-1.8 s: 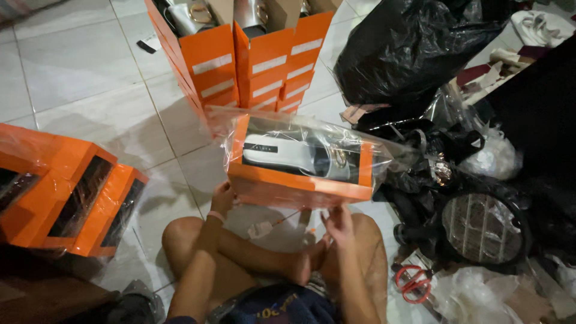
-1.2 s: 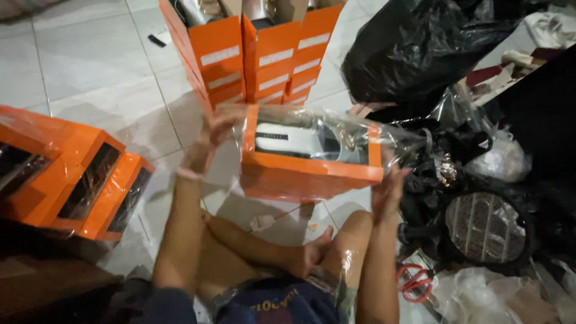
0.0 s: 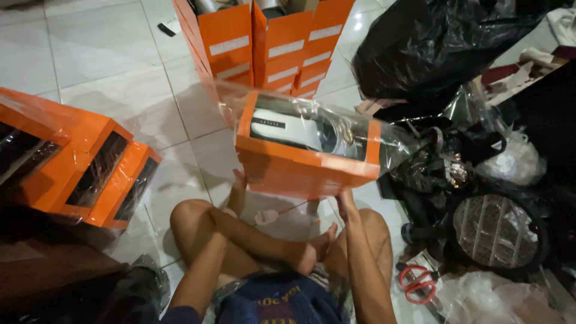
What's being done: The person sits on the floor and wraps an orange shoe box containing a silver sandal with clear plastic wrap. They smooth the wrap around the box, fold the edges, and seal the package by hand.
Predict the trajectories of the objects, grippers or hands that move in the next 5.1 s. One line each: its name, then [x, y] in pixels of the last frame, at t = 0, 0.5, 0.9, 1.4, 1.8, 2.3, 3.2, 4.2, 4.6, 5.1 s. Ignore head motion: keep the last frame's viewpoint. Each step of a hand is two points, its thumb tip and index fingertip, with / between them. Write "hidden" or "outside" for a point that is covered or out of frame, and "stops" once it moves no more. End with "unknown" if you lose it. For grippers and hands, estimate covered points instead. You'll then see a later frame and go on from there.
clear plastic wrap: [315, 135] [319, 143] [317, 148] [310, 145] [316, 146] [317, 139] [318, 143] [323, 137] [338, 131] [334, 136]
left hand: [241, 170]/[252, 167] [254, 155]/[256, 156] [260, 148]/[264, 134] [255, 133]/[262, 129] [255, 165]/[260, 168] [243, 90]/[248, 95] [239, 203]/[244, 198] [280, 175]/[266, 161] [246, 135]/[240, 117] [273, 118]/[267, 118]
right hand: [341, 167]/[333, 163] [333, 168]/[328, 163] [344, 157]/[339, 155] [342, 162]/[337, 159] [334, 212]/[331, 210] [405, 133]/[393, 125] [335, 176]/[324, 177] [331, 180]/[329, 181] [404, 154]/[405, 144] [394, 142]/[402, 137]

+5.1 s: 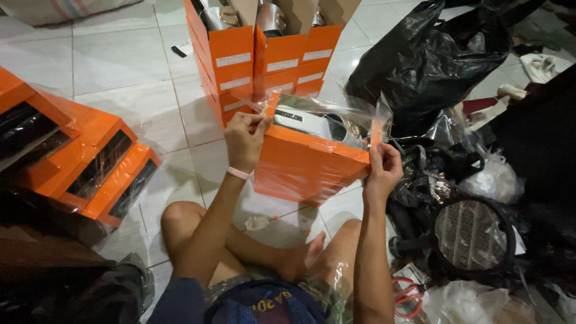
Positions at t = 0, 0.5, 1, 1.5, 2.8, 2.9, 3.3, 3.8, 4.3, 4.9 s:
stack of orange shoe boxes: [315, 151] [315, 151] [319, 150] [319, 145] [326, 154] [327, 153] [316, 164] [330, 162] [318, 166] [285, 155]
clear plastic wrap: [320, 140] [324, 139] [322, 139] [321, 142] [330, 150] [329, 150] [316, 164] [330, 163] [319, 166] [288, 155]
left hand: [267, 120]/[261, 120] [265, 131]/[259, 131] [264, 125]/[263, 124] [258, 141]/[257, 134] [278, 178]/[256, 171] [277, 192]/[254, 175] [263, 185]/[266, 181] [293, 129]/[298, 125] [303, 88]/[305, 88] [266, 211]/[275, 199]
right hand: [375, 149]/[382, 144] [384, 159]/[388, 154] [375, 157]/[378, 150] [369, 169]/[378, 157] [300, 217]/[313, 204] [297, 223]/[311, 209] [324, 231]/[327, 226] [370, 198]/[381, 190] [380, 186]/[381, 186] [343, 176]/[341, 164]

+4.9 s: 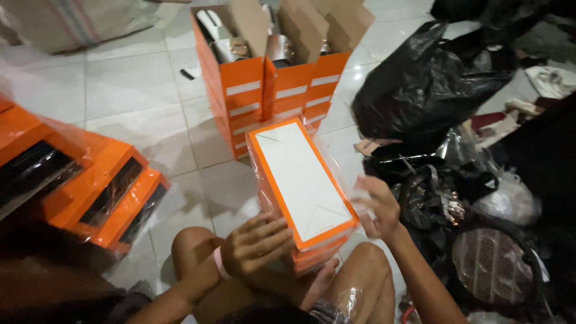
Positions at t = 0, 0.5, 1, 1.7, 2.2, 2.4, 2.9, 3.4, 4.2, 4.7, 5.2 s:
stack of orange shoe boxes: [300, 189] [272, 227] [281, 219] [260, 244] [272, 262] [292, 315] outside outside [381, 311] [393, 310] [376, 282]
clear plastic wrap: [302, 189] [276, 226] [285, 218] [260, 243] [272, 257] [292, 310] outside outside [383, 307] [393, 306] [376, 282]
left hand: [281, 247]/[291, 237] [263, 296]/[260, 286] [276, 286]/[274, 278] [242, 268]/[239, 263] outside/[248, 316] outside outside outside outside outside [378, 282]/[363, 260]
right hand: [359, 210]/[357, 196] [348, 265]/[340, 246] [373, 226]/[361, 221] [285, 245]/[289, 228] outside/[322, 297] outside outside outside outside outside/[365, 285] [334, 316]/[338, 304]

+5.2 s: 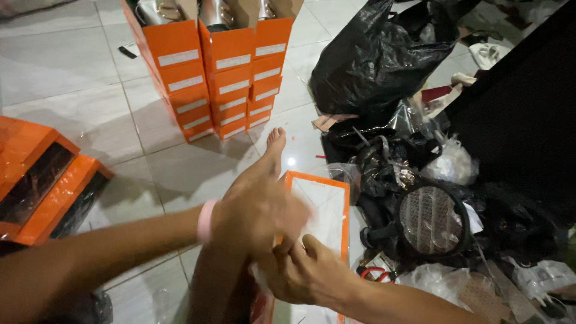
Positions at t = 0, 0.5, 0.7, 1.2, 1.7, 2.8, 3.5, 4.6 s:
stack of orange shoe boxes: [313, 241] [304, 229] [292, 238] [295, 249] [298, 245] [299, 240] [265, 226] [289, 209]
clear plastic wrap: [313, 241] [304, 229] [292, 238] [298, 251] [302, 245] [302, 241] [265, 223] [285, 208]
left hand: [308, 238]/[296, 219] [331, 285]/[335, 282] [305, 248]/[324, 250] [297, 287]/[289, 244] [291, 243]/[294, 236] [301, 241]/[299, 238] [277, 197]/[282, 189] [232, 233]/[236, 221]
right hand: [275, 282]/[280, 270] [246, 276]/[241, 266] [275, 284]/[266, 274] [307, 236]/[306, 239] [311, 225]/[321, 221] [322, 234]/[318, 232] [338, 255]/[335, 255] [284, 208]/[290, 206]

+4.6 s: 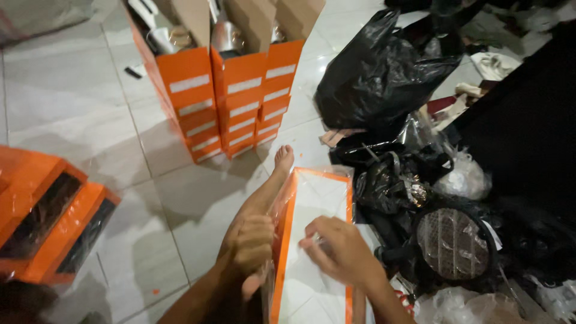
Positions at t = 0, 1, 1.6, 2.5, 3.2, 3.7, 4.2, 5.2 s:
stack of orange shoe boxes: [312, 248] [319, 254] [327, 247] [328, 258] [317, 262] [320, 267] [315, 270] [319, 265]
clear plastic wrap: [309, 246] [315, 254] [327, 245] [328, 258] [319, 265] [323, 267] [317, 269] [322, 265]
left hand: [259, 283]/[258, 262] [282, 293]/[279, 271] [346, 254]/[326, 250] [368, 290]/[363, 295] [315, 261]/[305, 248] [322, 283]/[311, 266] [307, 277]/[305, 270] [326, 271]/[318, 258]
right hand: [305, 244]/[311, 240] [284, 283]/[298, 270] [307, 312]/[298, 256] [278, 281]/[279, 274] [322, 287]/[316, 282] [327, 249]/[326, 251] [322, 248]/[338, 240] [337, 262]/[331, 256]

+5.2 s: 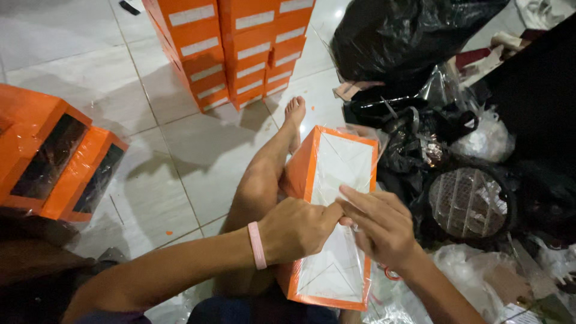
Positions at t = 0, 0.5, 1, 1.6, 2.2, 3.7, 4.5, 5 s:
stack of orange shoe boxes: [333, 218] [328, 220] [332, 215] [337, 218] [325, 217] [318, 213] [225, 195] [310, 218]
clear plastic wrap: [336, 218] [331, 218] [335, 213] [341, 220] [327, 215] [319, 209] [222, 195] [315, 218]
left hand: [340, 224]/[332, 211] [340, 202]/[330, 194] [326, 200]/[333, 189] [343, 224]/[355, 220] [327, 220]/[324, 217] [309, 199]/[314, 201] [167, 197]/[166, 167] [260, 223]/[245, 165]
right hand: [352, 215]/[346, 210] [349, 215]/[339, 221] [349, 221]/[347, 232] [352, 236]/[354, 235] [338, 208]/[338, 201] [338, 201]/[339, 201] [299, 198]/[288, 206] [457, 314]/[457, 313]

